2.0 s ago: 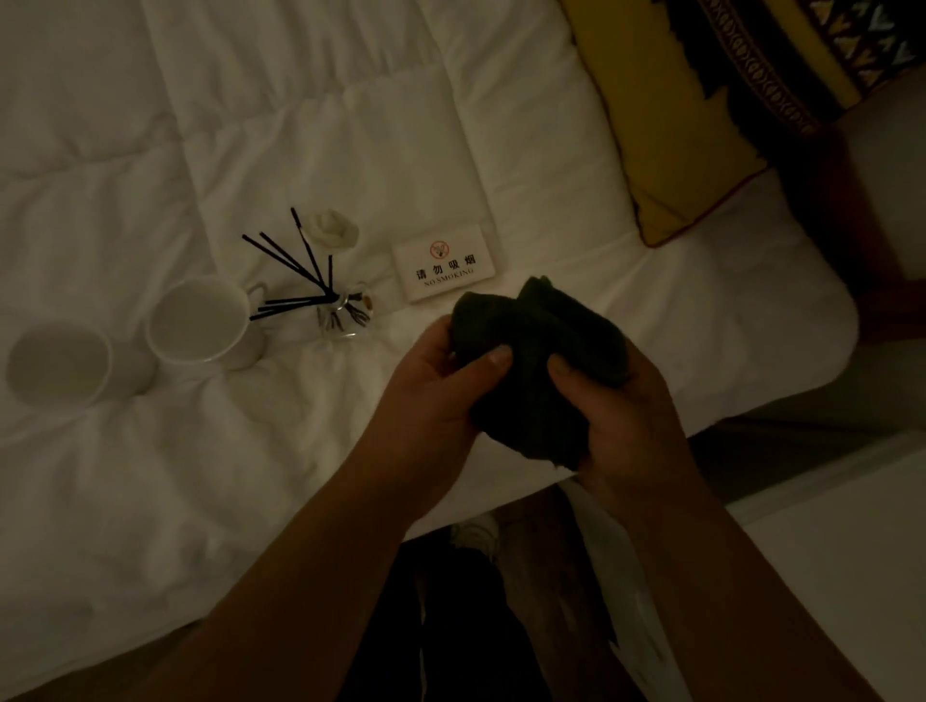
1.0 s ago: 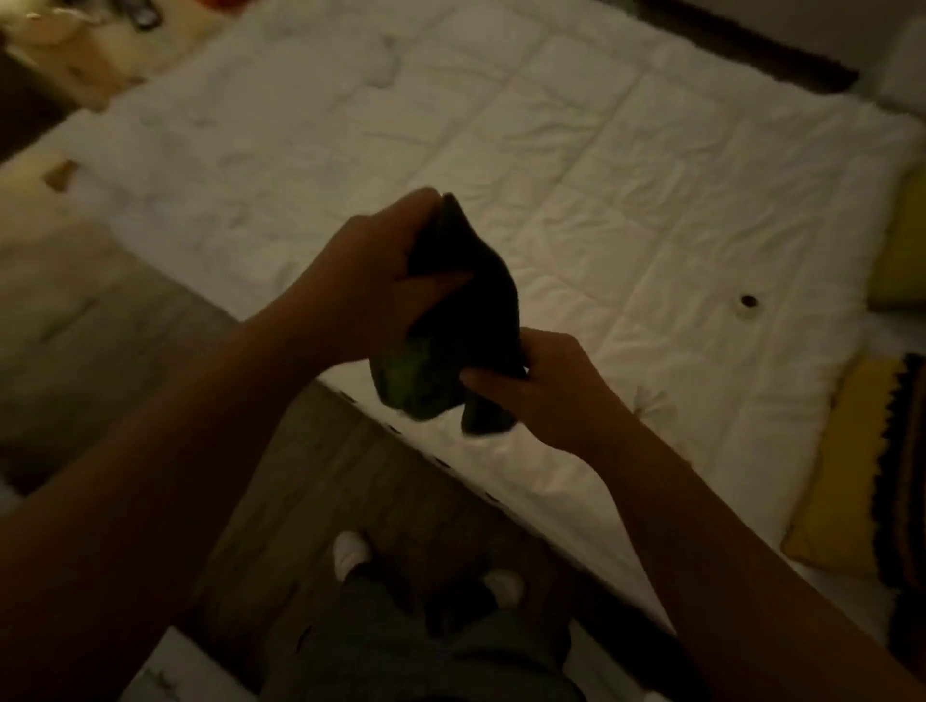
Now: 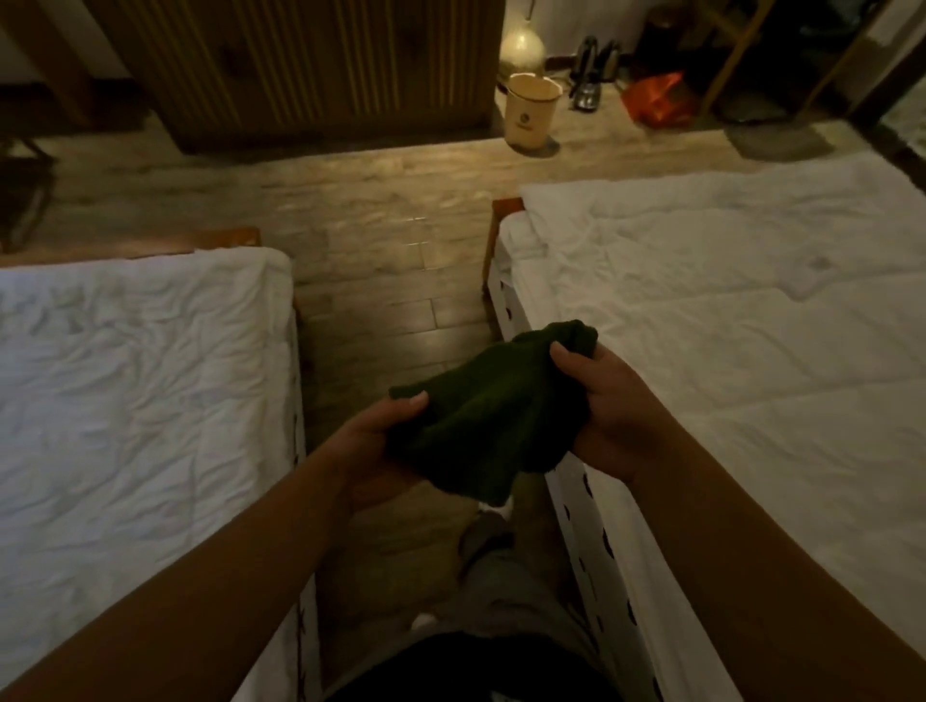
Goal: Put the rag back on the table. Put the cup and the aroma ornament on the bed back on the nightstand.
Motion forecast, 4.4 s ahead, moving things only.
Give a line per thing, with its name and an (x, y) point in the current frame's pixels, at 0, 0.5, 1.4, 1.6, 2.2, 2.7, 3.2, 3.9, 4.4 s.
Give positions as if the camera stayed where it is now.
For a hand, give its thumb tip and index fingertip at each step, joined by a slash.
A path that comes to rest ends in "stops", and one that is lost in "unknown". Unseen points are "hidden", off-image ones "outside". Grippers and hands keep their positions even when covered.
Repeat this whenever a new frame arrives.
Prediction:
dark green rag: (495, 412) (465, 104) outside outside outside outside outside outside outside
left hand: (432, 400)/(463, 397) (401, 138)/(377, 130) outside outside outside outside outside outside outside
right hand: (550, 344)/(525, 335) (508, 122)/(519, 111) outside outside outside outside outside outside outside

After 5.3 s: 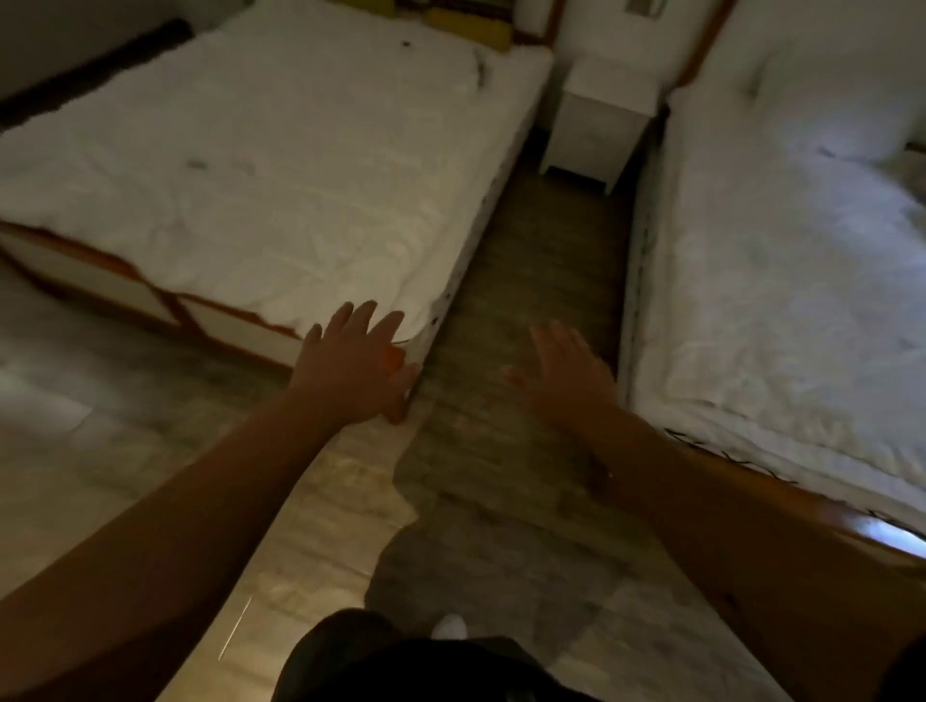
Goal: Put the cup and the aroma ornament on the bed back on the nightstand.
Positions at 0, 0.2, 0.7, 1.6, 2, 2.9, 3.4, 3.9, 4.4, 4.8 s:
white cup: hidden hidden hidden (458, 95) (458, 95) (458, 95) (460, 95) (462, 91) (493, 72) (538, 58)
white cup: hidden hidden hidden (467, 81) (467, 81) (467, 81) (463, 84) (468, 79) (505, 63) (552, 55)
left hand: (418, 367)/(397, 310) (496, 304)/(477, 256) (519, 135)/(508, 106) (550, 42)/(539, 26) (520, 10)/outside (474, 68)/(454, 59) (468, 98)/(455, 86) (470, 95)/(457, 82) (500, 77)/(492, 63) (541, 64)/(538, 50)
right hand: (505, 365)/(536, 322) (568, 319)/(596, 291) (568, 181)/(594, 175) (583, 67)/(594, 59) (548, 33)/(552, 26) (475, 67)/(465, 60) (469, 90)/(455, 81) (474, 89)/(459, 76) (506, 76)/(499, 60) (550, 68)/(550, 54)

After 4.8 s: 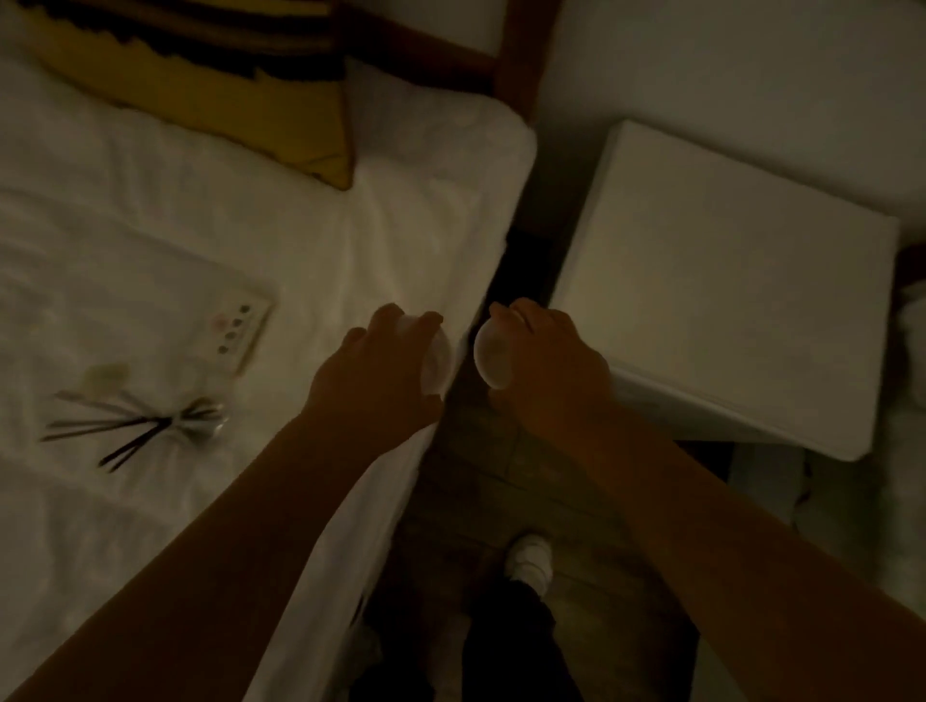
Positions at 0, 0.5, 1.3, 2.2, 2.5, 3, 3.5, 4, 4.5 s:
white cup: (431, 356) (650, 217) (688, 143) (673, 143) stops
white cup: (495, 353) (699, 230) (728, 162) (737, 163) stops
glass reed diffuser with white flower: (195, 420) (195, 420) (195, 420) (195, 420) (195, 420) (195, 420) (202, 416) (206, 411) (210, 368)
white no-smoking sign: (236, 327) (236, 327) (236, 327) (236, 327) (236, 327) (236, 327) (226, 346) (235, 349) (255, 305)
left hand: (441, 402)/(437, 314) (650, 256)/(666, 177) (690, 173)/(698, 109) (665, 136)/(629, 59) (520, 147)/(466, 98) (315, 344)/(269, 333) (227, 411)/(183, 416) (218, 408)/(189, 393) (218, 362)/(195, 348)
right hand: (491, 389)/(496, 301) (680, 267)/(715, 186) (703, 185)/(754, 134) (672, 156)/(712, 82) (544, 157)/(534, 97) (314, 310)/(280, 265) (240, 353)/(201, 322) (236, 383)/(208, 331) (259, 297)/(252, 294)

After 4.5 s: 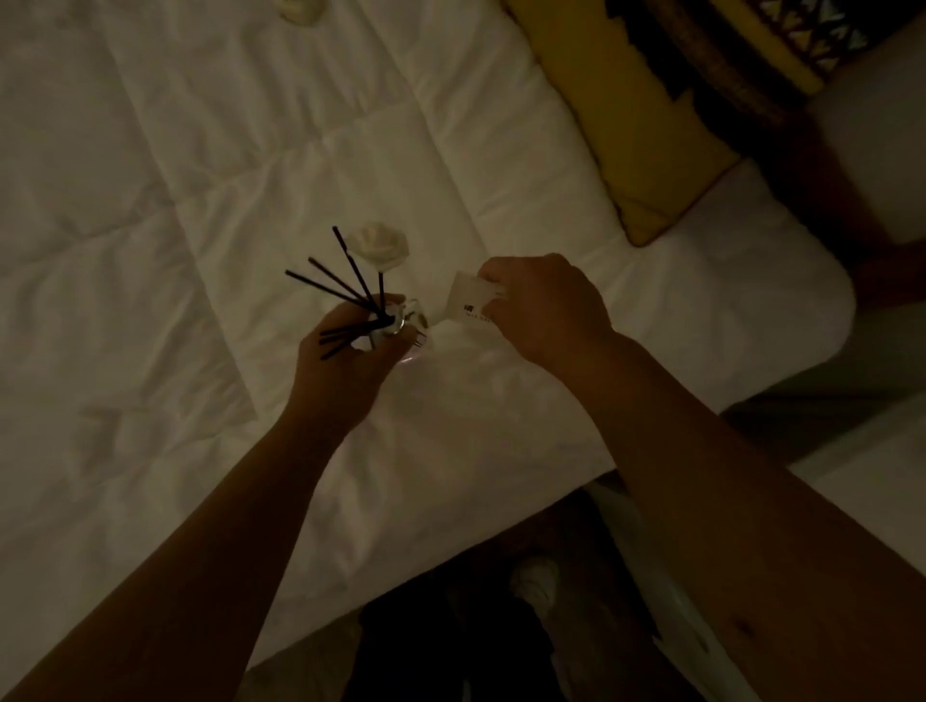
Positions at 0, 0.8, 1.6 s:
glass reed diffuser with white flower: (396, 327) outside outside
white no-smoking sign: (475, 298) outside outside
left hand: (408, 329)/(399, 298) outside outside
right hand: (488, 298)/(481, 287) outside outside

